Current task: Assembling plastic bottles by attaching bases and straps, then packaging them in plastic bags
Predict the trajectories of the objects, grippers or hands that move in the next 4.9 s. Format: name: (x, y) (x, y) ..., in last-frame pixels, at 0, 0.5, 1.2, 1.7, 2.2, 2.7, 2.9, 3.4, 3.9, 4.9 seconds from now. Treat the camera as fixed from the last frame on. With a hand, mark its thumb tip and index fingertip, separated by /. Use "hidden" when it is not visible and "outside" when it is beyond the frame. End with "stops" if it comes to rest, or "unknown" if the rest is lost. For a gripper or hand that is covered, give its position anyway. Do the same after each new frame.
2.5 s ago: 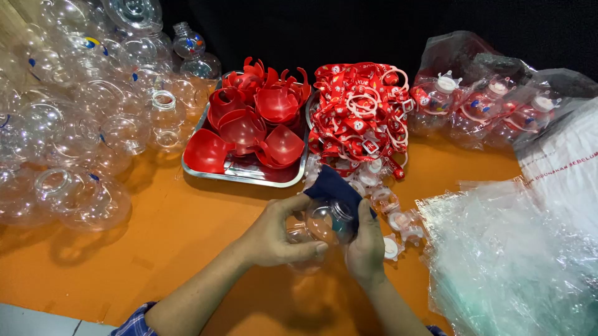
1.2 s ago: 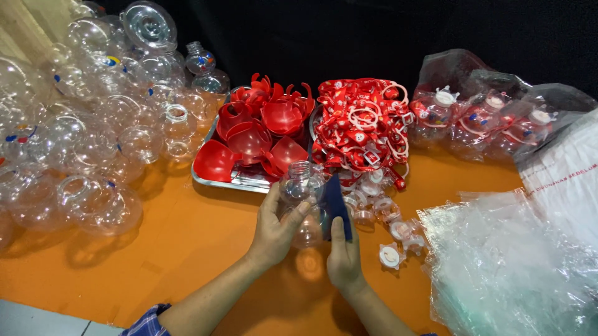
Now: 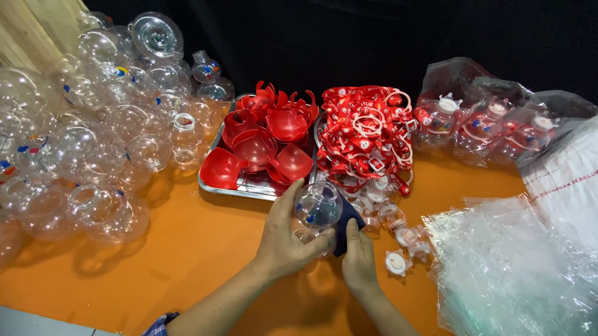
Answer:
clear plastic bottle: (316, 217) (324, 225) (299, 207) (306, 217) (306, 222) (298, 220) (296, 221) stops
dark blue cloth: (348, 222) (350, 213) (311, 236) (333, 213) (354, 210) (332, 240) stops
left hand: (329, 234)/(302, 179) (331, 237)/(317, 218) (311, 203)/(302, 185) (314, 212)/(303, 186) (315, 235)/(308, 198) (307, 234)/(304, 194) (310, 230)/(303, 184) (294, 209)/(291, 177) (246, 171)/(240, 162) (253, 174)/(219, 154)
right hand: (351, 219)/(325, 229) (352, 223)/(329, 228) (310, 264)/(300, 246) (334, 232)/(326, 212) (369, 213)/(368, 237) (332, 224)/(336, 245) (322, 230)/(323, 242) (326, 230)/(327, 241) (324, 231)/(324, 241) (321, 233)/(328, 249)

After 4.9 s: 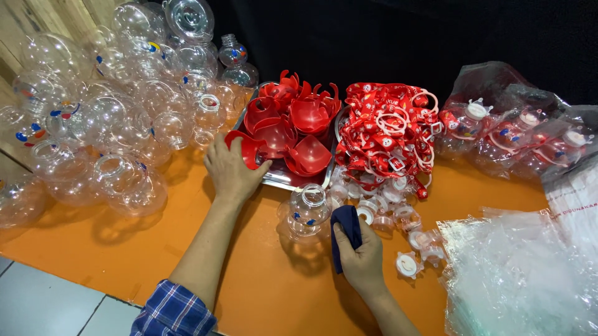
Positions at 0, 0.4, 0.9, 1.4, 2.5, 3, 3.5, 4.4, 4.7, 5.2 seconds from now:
dark blue cloth: (345, 233) (344, 234) (349, 231) (378, 237) (401, 225) (364, 222) (383, 218) (396, 215) (405, 219) (417, 223)
red plastic bottle base: (243, 149) (241, 150) (247, 143) (350, 205) (369, 230) (353, 219) (368, 219) (378, 229) (384, 221) (386, 228)
left hand: (271, 161)/(239, 139) (269, 162)/(234, 144) (225, 151)/(230, 134) (349, 217)/(353, 202) (365, 213)/(378, 239) (349, 208)/(359, 199) (370, 235)/(386, 221) (381, 248)/(385, 252) (386, 242)/(394, 243) (373, 245)/(385, 230)
right hand: (336, 227)/(341, 243) (335, 228)/(341, 245) (342, 224)/(343, 237) (359, 292)/(370, 220) (395, 225)/(397, 206) (354, 248)/(365, 207) (379, 237)/(377, 204) (398, 234)/(391, 202) (400, 234)/(398, 204) (412, 223)/(404, 216)

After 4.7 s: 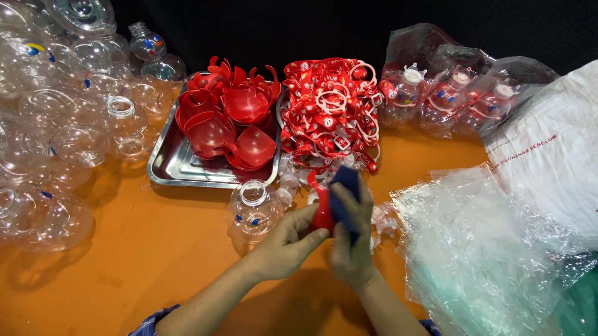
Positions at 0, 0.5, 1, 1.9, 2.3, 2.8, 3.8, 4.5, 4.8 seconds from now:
dark blue cloth: (345, 202) (362, 202) (363, 203) (327, 216) (319, 205) (307, 221) (318, 226) (314, 219) (310, 229)
red plastic bottle base: (323, 209) (329, 214) (329, 221) (314, 224) (305, 223) (306, 216) (315, 218) (310, 220) (310, 212)
left hand: (329, 230)/(338, 229) (320, 234)/(330, 216) (324, 214)/(323, 200) (300, 208)/(318, 209) (290, 197)/(316, 194) (286, 197)/(307, 189) (299, 207)/(318, 207) (296, 203)/(316, 195) (292, 198)/(311, 201)
right hand: (342, 219)/(337, 188) (357, 202)/(350, 196) (367, 205)/(359, 194) (331, 216)/(333, 208) (315, 223)/(314, 211) (303, 235)/(297, 211) (319, 216)/(318, 207) (317, 229)/(312, 210) (314, 247)/(299, 240)

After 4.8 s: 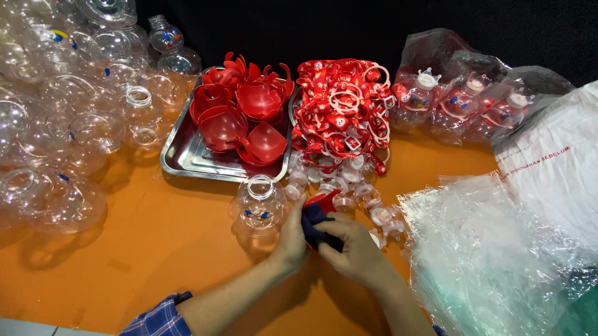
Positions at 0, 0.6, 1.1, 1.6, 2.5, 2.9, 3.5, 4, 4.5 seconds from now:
dark blue cloth: (320, 228) (330, 221) (332, 202) (319, 222) (322, 222) (322, 211) (321, 218) (319, 217) (331, 218)
red plastic bottle base: (320, 211) (326, 221) (321, 230) (319, 216) (324, 212) (317, 225) (317, 223) (318, 212) (321, 213)
left hand: (302, 196)/(320, 201) (315, 204)/(333, 212) (311, 203)/(324, 198) (307, 200)/(321, 205) (310, 198)/(330, 203) (308, 199)/(322, 201) (307, 202)/(322, 201) (304, 199)/(318, 203) (311, 195)/(322, 195)
right hand: (323, 246)/(308, 238) (325, 221)/(326, 215) (336, 227)/(331, 207) (318, 243)/(308, 233) (317, 221)/(322, 211) (326, 233)/(322, 216) (325, 234)/(324, 222) (317, 236)/(312, 229) (316, 240)/(316, 214)

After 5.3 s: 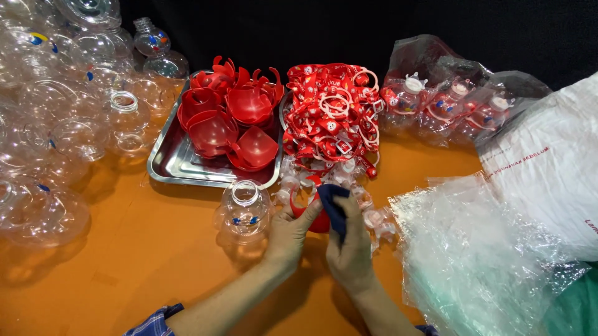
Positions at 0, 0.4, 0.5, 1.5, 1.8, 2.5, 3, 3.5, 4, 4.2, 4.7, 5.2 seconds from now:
dark blue cloth: (334, 207) (344, 201) (333, 206) (332, 207) (320, 210) (352, 193) (324, 207) (346, 202) (341, 204) (336, 207) (345, 195) (344, 193)
red plastic bottle base: (313, 211) (319, 213) (317, 217) (320, 213) (328, 217) (349, 227) (340, 217) (332, 208) (328, 212) stops
left hand: (318, 205)/(319, 205) (308, 202)/(320, 223) (302, 201)/(315, 221) (333, 230)/(318, 242) (324, 253)/(321, 257) (338, 241)/(352, 242) (313, 235)/(332, 228) (332, 230)/(322, 240) (331, 243)/(333, 237) (319, 245)/(323, 242) (330, 225)/(341, 223) (323, 218)/(334, 213)
right hand: (337, 227)/(338, 199) (338, 218)/(340, 190) (331, 222)/(332, 190) (336, 225)/(339, 189) (329, 227)/(309, 204) (372, 199)/(343, 199) (321, 232)/(317, 198) (349, 218)/(356, 181) (347, 219)/(349, 188) (341, 221)/(345, 187) (348, 217)/(357, 181) (349, 222)/(353, 184)

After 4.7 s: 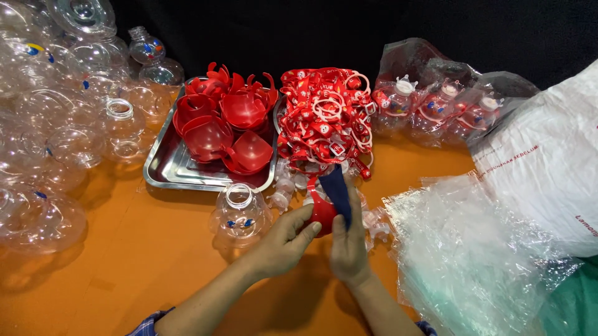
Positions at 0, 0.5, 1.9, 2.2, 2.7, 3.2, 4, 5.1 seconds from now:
dark blue cloth: (336, 194) (336, 192) (317, 192) (332, 187) (336, 205) (337, 203) (354, 195) (351, 200)
red plastic bottle base: (321, 211) (320, 213) (301, 198) (312, 206) (317, 213) (312, 210) (329, 212) (325, 207)
left hand: (322, 224)/(334, 222) (317, 218)/(327, 213) (291, 195)/(313, 185) (310, 206)/(322, 190) (301, 197)/(317, 216) (290, 190)/(299, 184) (330, 212)/(317, 205) (318, 200)/(310, 204)
right hand: (340, 216)/(348, 181) (341, 220)/(345, 184) (306, 225)/(302, 197) (331, 215)/(335, 182) (345, 204)/(329, 198) (336, 216)/(328, 191) (360, 205)/(346, 193) (355, 208)/(332, 194)

